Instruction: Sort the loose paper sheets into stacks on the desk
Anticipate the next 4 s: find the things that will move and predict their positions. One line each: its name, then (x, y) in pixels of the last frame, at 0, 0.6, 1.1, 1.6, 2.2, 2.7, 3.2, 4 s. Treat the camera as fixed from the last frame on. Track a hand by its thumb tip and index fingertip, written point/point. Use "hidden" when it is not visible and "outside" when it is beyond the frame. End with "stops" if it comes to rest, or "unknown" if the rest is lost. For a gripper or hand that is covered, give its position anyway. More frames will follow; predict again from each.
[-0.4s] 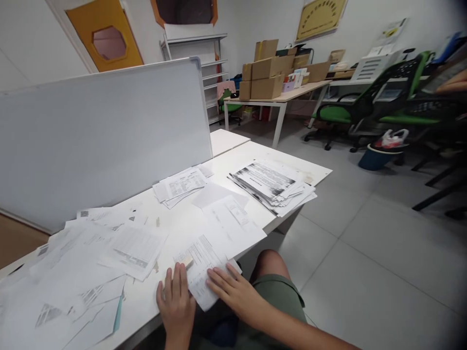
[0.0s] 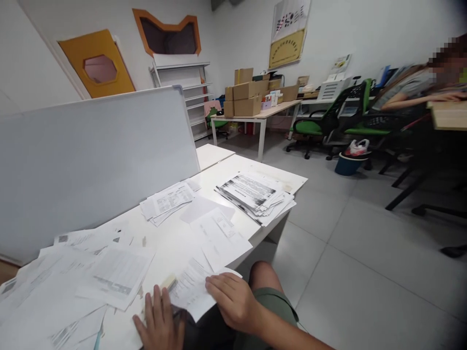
printed paper sheet: (197, 288) (270, 177) (253, 186) (250, 193) (250, 193) (250, 193) (250, 193) hidden
faintly printed form sheet: (220, 238) (220, 238) (224, 239) (224, 256) (200, 275) (199, 281) (205, 272) (251, 192)
sheet with printed table: (117, 274) (117, 274) (117, 274) (117, 274) (117, 274) (117, 274) (117, 274) (98, 285)
cream stapler: (165, 288) (158, 298) (158, 298) (158, 298) (158, 298) (162, 298) (164, 291) (160, 299)
left hand: (177, 307)/(166, 291) (225, 269)/(226, 248) (217, 267)/(228, 248) (218, 290)/(228, 267) (206, 326)/(203, 294) (175, 305)/(170, 281) (158, 297)/(155, 277) (103, 283)/(61, 300)
right hand: (221, 299)/(202, 286) (277, 214)/(264, 206) (267, 201)/(257, 198) (246, 242)/(236, 244) (218, 270)/(209, 257) (214, 268)/(207, 264) (223, 257)/(214, 248) (255, 187)/(254, 179)

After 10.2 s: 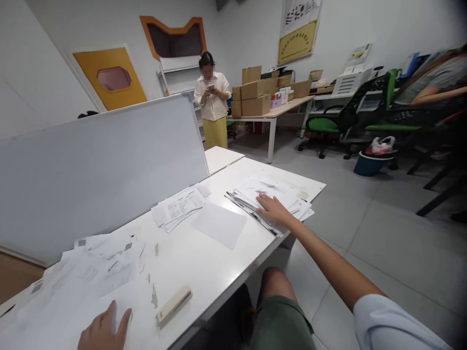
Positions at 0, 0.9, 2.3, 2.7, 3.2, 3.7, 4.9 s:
handwritten sheet with blank back: (219, 225) (226, 249) (211, 242) (206, 255) (216, 261) (226, 280) (225, 308)
left hand: (130, 314)/(112, 303) (120, 310)/(116, 297) (210, 265)/(206, 256) (186, 276)/(173, 261) (208, 267)/(206, 260) (193, 310)/(188, 294) (179, 315)/(185, 287)
right hand: (258, 209)/(256, 198) (256, 282)/(237, 260) (238, 240)/(234, 224) (234, 237)/(227, 238) (234, 244)/(219, 246) (242, 260)/(239, 262) (238, 293)/(240, 287)

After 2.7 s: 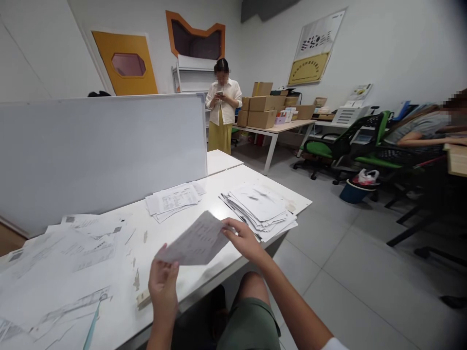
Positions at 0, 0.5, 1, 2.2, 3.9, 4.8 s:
handwritten sheet with blank back: (197, 242) (203, 251) (211, 270) (206, 302) (259, 204) (259, 204)
cream stapler: (146, 297) (146, 297) (146, 297) (156, 284) (158, 275) (152, 283)
left hand: (174, 261)/(162, 247) (194, 258)/(193, 253) (175, 294)/(172, 281) (159, 301)/(169, 274) (161, 294)/(165, 271) (160, 300)/(166, 273)
right hand: (224, 232)/(217, 232) (222, 239)/(208, 239) (228, 254)/(224, 256) (218, 286)/(221, 281) (185, 206)/(189, 196) (195, 201)/(193, 200)

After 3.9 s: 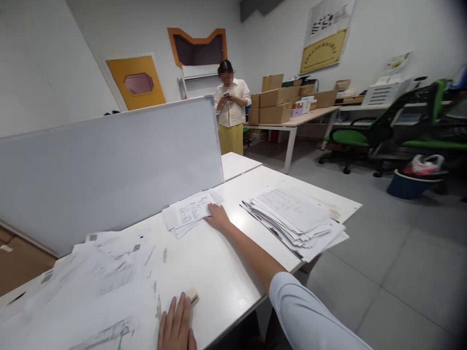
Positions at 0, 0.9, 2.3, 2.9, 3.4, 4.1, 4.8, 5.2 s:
densely printed folded leaflet: (194, 209) (196, 207) (195, 209) (191, 213) (198, 229) outside (238, 303) (246, 304)
cream stapler: (181, 305) (171, 319) stops
left hand: (185, 327)/(188, 298) (185, 334)/(190, 303) (183, 331)/(187, 303) (184, 330)/(186, 305) (181, 331)/(180, 307) (230, 282)/(220, 248) (219, 290)/(220, 275) (220, 289)/(221, 275)
right hand: (203, 216)/(207, 205) (214, 210)/(211, 208) (217, 211)/(220, 202) (212, 209)/(215, 210) (229, 226)/(229, 220) (285, 257)/(273, 253) (256, 266)/(254, 261) (261, 266)/(259, 263)

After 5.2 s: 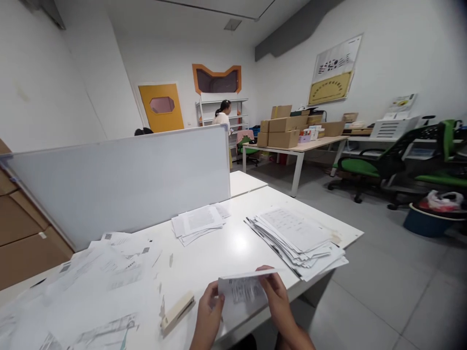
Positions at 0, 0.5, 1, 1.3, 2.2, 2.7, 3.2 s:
densely printed folded leaflet: (246, 290) (243, 277) (248, 283) (251, 278) (223, 298) (221, 295) (217, 282)
cream stapler: (177, 313) (177, 313) (177, 313) (177, 313) (180, 306) stops
left hand: (223, 293)/(224, 282) (228, 293)/(228, 289) (229, 292)/(230, 283) (230, 293)/(232, 292) (195, 329)/(183, 299) (193, 325)/(192, 297) (190, 327)/(193, 299)
right hand: (262, 275)/(260, 273) (262, 267)/(261, 266) (261, 271)/(261, 264) (262, 268)/(263, 261) (237, 287)/(233, 272) (235, 284)/(230, 269) (230, 275)/(230, 261)

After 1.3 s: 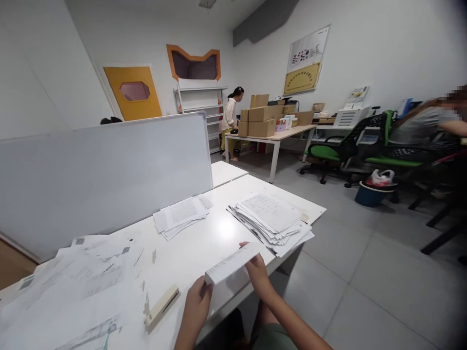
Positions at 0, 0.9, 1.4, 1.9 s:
densely printed folded leaflet: (232, 266) (207, 289) (205, 286) (201, 275)
left hand: (212, 284)/(215, 282) (179, 324)/(166, 298) (177, 321)/(175, 293) (174, 324)/(176, 296)
right hand: (241, 255)/(243, 248) (220, 276)/(216, 262) (217, 274)/(212, 260) (213, 266)/(212, 252)

